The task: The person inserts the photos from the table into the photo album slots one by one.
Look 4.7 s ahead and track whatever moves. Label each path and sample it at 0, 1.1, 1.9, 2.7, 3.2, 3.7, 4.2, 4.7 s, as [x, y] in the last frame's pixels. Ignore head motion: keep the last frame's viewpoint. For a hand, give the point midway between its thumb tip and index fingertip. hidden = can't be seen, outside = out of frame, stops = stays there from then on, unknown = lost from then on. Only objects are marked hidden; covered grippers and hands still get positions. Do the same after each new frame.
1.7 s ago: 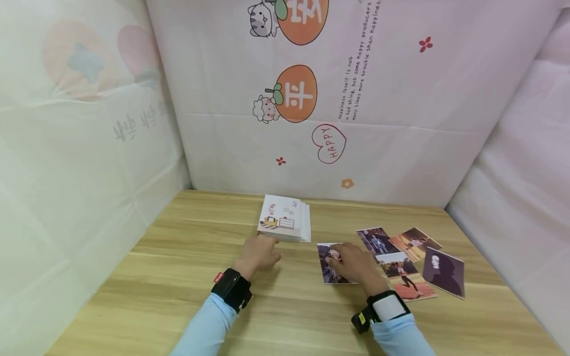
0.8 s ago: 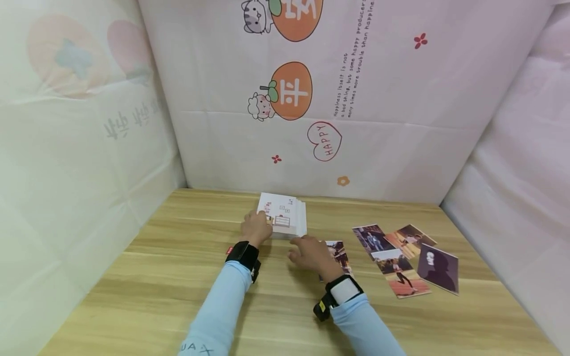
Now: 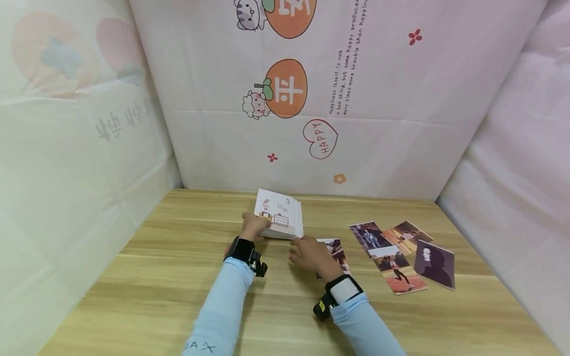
white photo album: [279, 214] [283, 206] [277, 244] [278, 265] [281, 268] stops
left hand: [266, 220] [273, 217] [263, 255] [265, 275] [268, 281] [268, 280] [278, 286] [276, 294]
right hand: [295, 249] [305, 246] [327, 278] [336, 286] [336, 285] [336, 287] [321, 294] [315, 303]

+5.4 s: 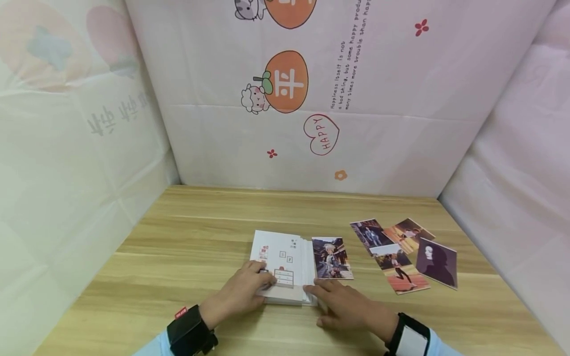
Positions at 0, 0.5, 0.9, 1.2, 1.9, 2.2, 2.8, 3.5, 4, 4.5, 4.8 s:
white photo album: [283, 268] [282, 268] [284, 266] [284, 267] [276, 266] [266, 265] stops
left hand: [276, 291] [275, 290] [272, 273] [272, 261] [243, 248] [218, 244] [209, 265] [215, 281] [218, 284] [244, 271] [272, 294]

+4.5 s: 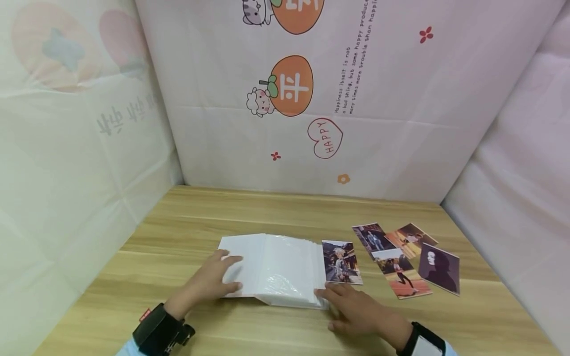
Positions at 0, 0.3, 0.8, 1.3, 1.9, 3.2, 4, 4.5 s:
photo of a white-haired figure in a street: [341, 262] [341, 262] [341, 262] [341, 262] [340, 262] [342, 261] [344, 246] [340, 228]
left hand: [247, 272] [274, 296] [279, 306] [280, 304] [278, 303] [277, 297] [282, 290] [284, 291]
right hand: [327, 308] [327, 308] [326, 308] [337, 269] [349, 250] [352, 241] [357, 225] [358, 212]

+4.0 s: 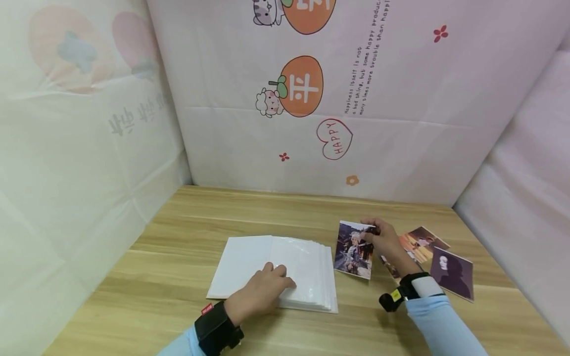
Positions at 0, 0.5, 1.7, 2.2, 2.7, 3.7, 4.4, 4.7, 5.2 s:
photo of a white-haired figure in a street: [355, 249] [352, 231] [320, 220] [320, 220] [313, 220] [302, 226] [301, 231] [299, 236] [299, 242]
right hand: [367, 227] [368, 215] [342, 218] [343, 218] [335, 211] [323, 212] [320, 217] [316, 220] [314, 226]

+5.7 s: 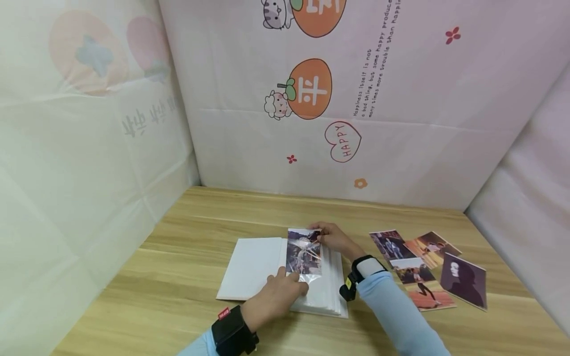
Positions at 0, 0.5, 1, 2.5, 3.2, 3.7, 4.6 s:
photo of a white-haired figure in a street: [304, 252] [302, 259] [300, 267] [306, 268] stops
right hand: [320, 234] [314, 239] [312, 247] [340, 277] [339, 286] stops

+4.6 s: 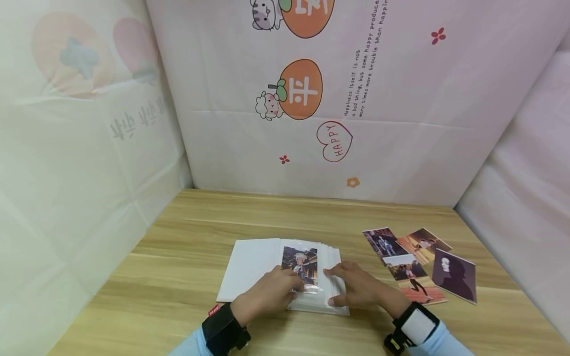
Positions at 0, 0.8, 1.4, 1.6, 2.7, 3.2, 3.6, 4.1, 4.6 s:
photo of a white-haired figure in a street: [299, 268] [296, 246] hidden hidden hidden hidden hidden hidden hidden
left hand: [305, 294] [306, 267] [277, 255] [266, 255] [241, 278] [241, 283] [242, 284] stops
right hand: [333, 286] [333, 285] [333, 285] [333, 285] [334, 285] [334, 286] [333, 286] [338, 280] [392, 267]

